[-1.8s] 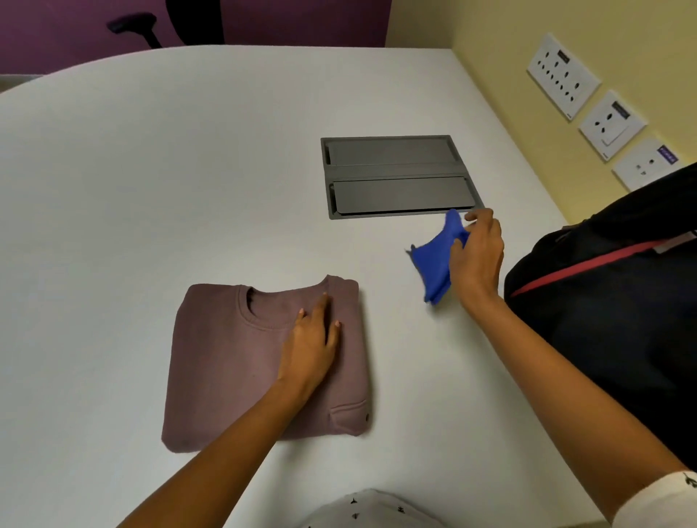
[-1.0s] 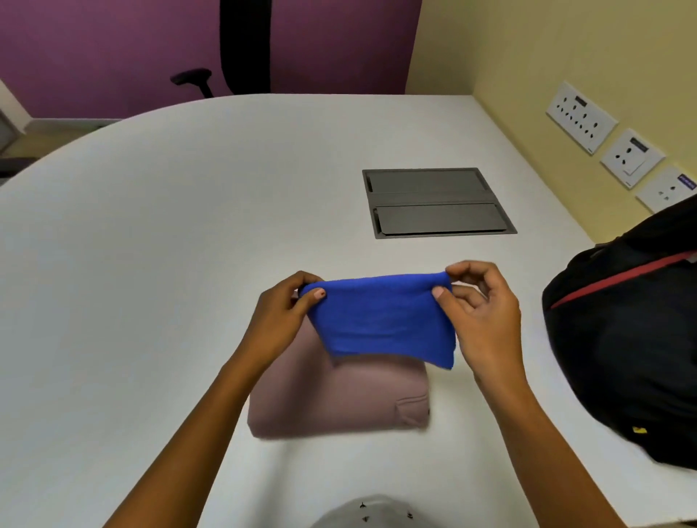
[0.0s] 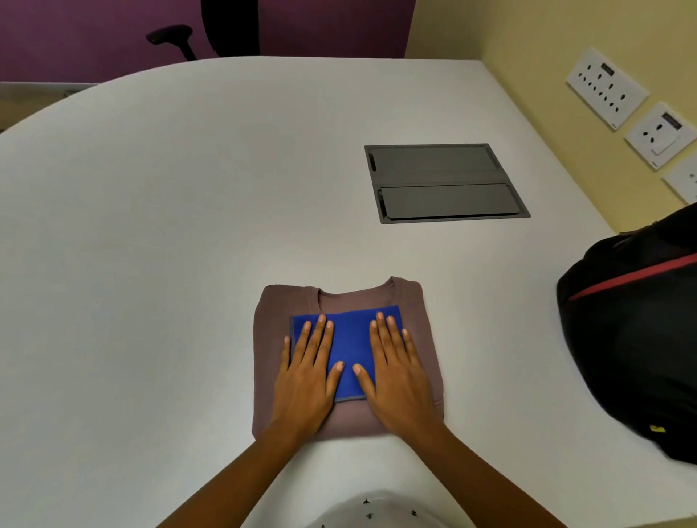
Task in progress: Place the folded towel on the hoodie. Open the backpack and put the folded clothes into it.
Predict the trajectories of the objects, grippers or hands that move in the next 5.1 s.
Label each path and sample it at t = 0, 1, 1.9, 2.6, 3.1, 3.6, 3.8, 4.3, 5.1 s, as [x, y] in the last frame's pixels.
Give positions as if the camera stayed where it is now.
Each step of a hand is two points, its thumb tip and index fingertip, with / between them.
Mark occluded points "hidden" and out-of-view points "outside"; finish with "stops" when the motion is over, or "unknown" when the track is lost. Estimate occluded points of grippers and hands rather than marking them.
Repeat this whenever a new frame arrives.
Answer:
blue folded towel: [348, 351] [331, 332] stops
black backpack with red zipper: [640, 332] [640, 332] [640, 332] [640, 332] [640, 332] outside outside outside outside
left hand: [339, 356]/[325, 323] [388, 341]/[391, 320] outside outside outside outside outside outside outside
right hand: [359, 358]/[380, 326] [498, 388]/[497, 364] outside outside outside outside outside outside outside

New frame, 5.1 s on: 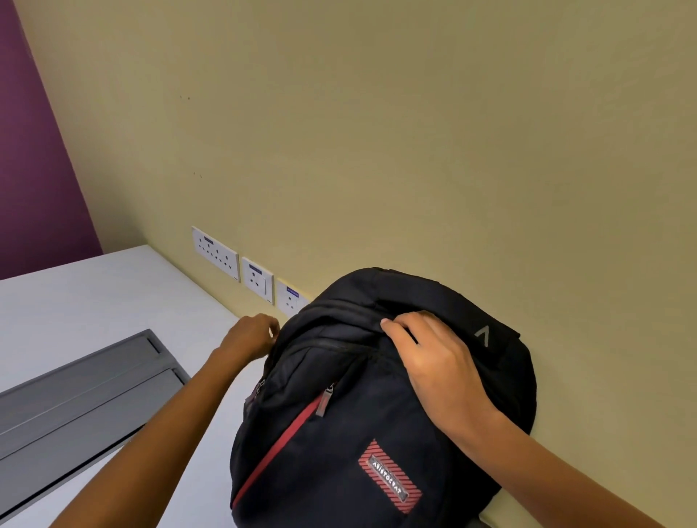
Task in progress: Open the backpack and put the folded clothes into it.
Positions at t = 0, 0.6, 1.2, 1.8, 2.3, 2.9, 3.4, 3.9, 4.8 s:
black backpack with red zipper: [381, 414] [384, 412] [378, 410] [365, 424] [362, 415] [357, 405] stops
left hand: [274, 339]/[277, 334] [343, 283]/[338, 261] [286, 302]/[305, 277] [444, 364]/[430, 345] [410, 317]/[414, 334] [402, 363]/[404, 366] outside outside outside
right hand: [410, 333]/[393, 320] [347, 309]/[356, 285] [373, 297]/[377, 302] [487, 371]/[489, 373] [482, 486]/[485, 502] [466, 522]/[469, 522] outside outside outside

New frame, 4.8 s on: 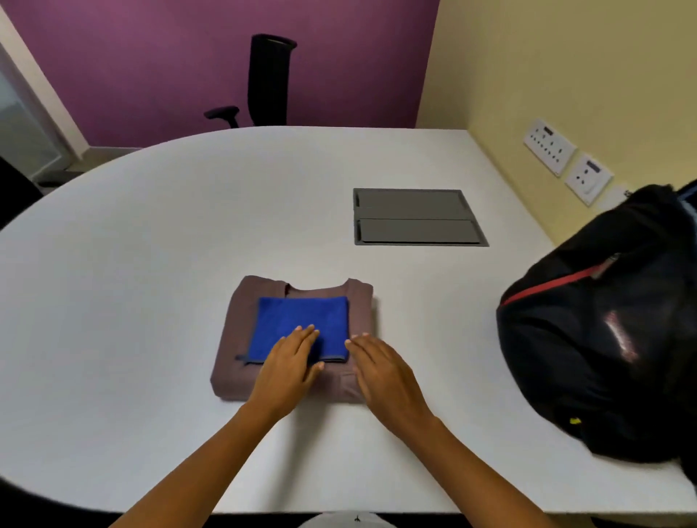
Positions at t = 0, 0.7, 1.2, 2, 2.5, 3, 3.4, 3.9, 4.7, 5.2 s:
blue folded towel: [300, 324] [297, 321] [313, 331] [359, 321] [439, 284] [676, 241] outside outside outside outside
mauve folded hoodie: [294, 337] [295, 332] [308, 341] [359, 338] [458, 263] outside outside outside outside outside
black backpack with red zipper: [610, 327] [610, 327] [610, 327] [610, 327] [610, 327] [610, 327] [610, 327] [610, 327] [607, 355] [617, 355]
left hand: [325, 360]/[315, 332] [280, 387]/[294, 347] [306, 418]/[311, 371] [358, 331]/[364, 297] [405, 309]/[420, 273] [528, 272]/[558, 261] [640, 283]/outside outside [695, 237]/[683, 249] [625, 243]/[620, 242]
right hand: [358, 359]/[354, 341] [342, 381]/[323, 344] [346, 346]/[407, 377] [385, 295]/[441, 272] [470, 250]/[544, 175] outside unknown

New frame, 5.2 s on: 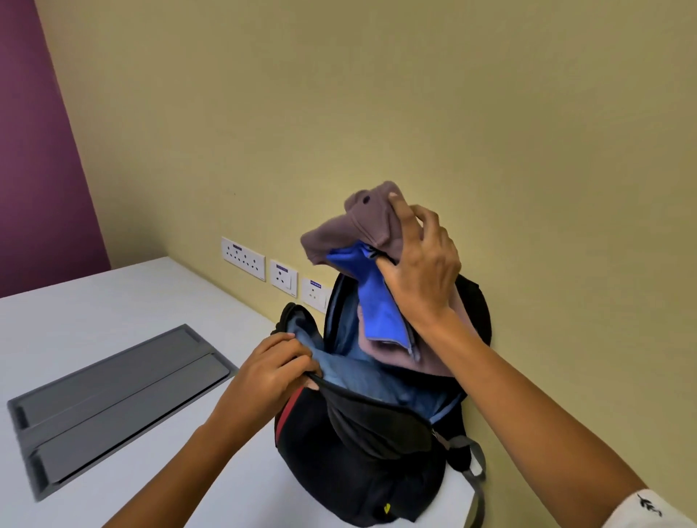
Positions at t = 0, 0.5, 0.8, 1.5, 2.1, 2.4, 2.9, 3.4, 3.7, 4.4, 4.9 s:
blue folded towel: [376, 299] [357, 332] [364, 357] [366, 379] [369, 373] [375, 365] [378, 368] [389, 350] [390, 354] [380, 360] [368, 346]
mauve folded hoodie: [381, 281] [369, 318] [376, 328] [391, 342] [398, 345] [401, 345] [399, 344] [401, 340] [403, 342] [398, 342] [395, 333]
black backpack with red zipper: [376, 403] [382, 395] [384, 389] [387, 383] [390, 382] [391, 382] [392, 380] [392, 379] [391, 378] [388, 380] [386, 383]
left hand: [321, 369]/[319, 363] [344, 397]/[354, 361] [326, 360]/[341, 359] [324, 364]/[337, 367] [315, 363]/[320, 369] [323, 346]/[333, 354] [328, 347]/[338, 352] [328, 342]/[337, 350] [316, 332]/[326, 344] [319, 334]/[326, 340] [332, 337]/[340, 332]
right hand: [374, 257]/[398, 192] [369, 312]/[396, 260] [385, 345]/[394, 294] [388, 366]/[363, 357] [374, 393]/[356, 370] [372, 404]/[347, 376] [386, 374]/[366, 336] [356, 381]/[353, 377] [357, 401]/[339, 377] [376, 355]/[357, 319] [367, 354]/[357, 322]

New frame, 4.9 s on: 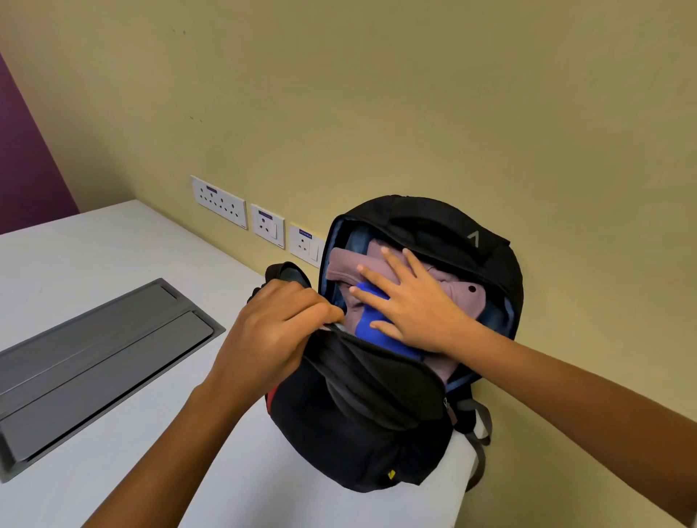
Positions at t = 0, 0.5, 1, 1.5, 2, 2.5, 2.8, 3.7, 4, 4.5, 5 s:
blue folded towel: [374, 318] [438, 325] [438, 325] [438, 325] [438, 325] [406, 335] [442, 329] hidden hidden hidden hidden
mauve folded hoodie: [405, 299] [446, 302] [446, 302] [446, 302] [446, 302] [413, 307] [434, 300] [480, 302] stops
black backpack with red zipper: [390, 348] [397, 355] [403, 354] [409, 350] [429, 354] [430, 341] [430, 338] [405, 346] [411, 347] [411, 345] [403, 347]
left hand: [328, 315]/[339, 307] [353, 269]/[364, 270] [380, 255]/[394, 254] [445, 369]/[477, 357] [433, 380]/[440, 391] [420, 352]/[420, 368] [433, 316]/[434, 329] [461, 291]/[466, 302] [468, 283]/[472, 293] [506, 356]/[495, 333] [511, 350]/[495, 351]
right hand: [371, 322]/[357, 285] [491, 383]/[487, 365] [450, 407]/[452, 418] [459, 407]/[463, 424] [451, 364]/[440, 359] [413, 383]/[384, 361] [430, 374]/[422, 372] [446, 408]/[451, 427] [476, 376]/[481, 396] [502, 331]/[510, 357] [469, 371]/[481, 364]

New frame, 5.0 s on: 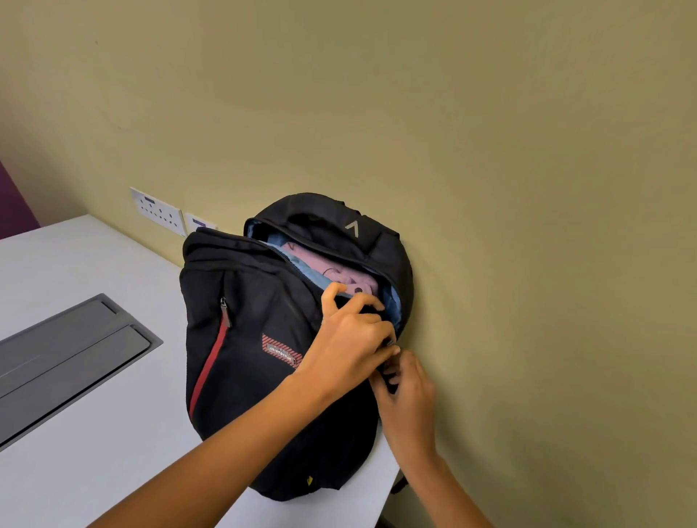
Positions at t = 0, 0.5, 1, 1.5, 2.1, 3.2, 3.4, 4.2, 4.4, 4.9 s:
black backpack with red zipper: [294, 348] [296, 348] [298, 346] [299, 349] [298, 347] [291, 324] [295, 321] [320, 325] [317, 323] [301, 315]
left hand: [396, 344]/[383, 347] [379, 279]/[369, 278] [381, 256]/[373, 254] [327, 218]/[324, 225] [288, 205]/[284, 216] [236, 201]/[231, 204] [232, 203]/[229, 205] [221, 295]/[226, 295] [221, 285]/[227, 288] [243, 248]/[239, 248]
right hand: [367, 368]/[378, 360] [379, 369]/[386, 374] [372, 305]/[388, 288] [389, 310]/[393, 301] [356, 265]/[362, 259] [246, 220]/[255, 212] [242, 204]/[246, 199] [264, 215]/[270, 214] [261, 213]/[269, 210] [272, 258]/[266, 245]

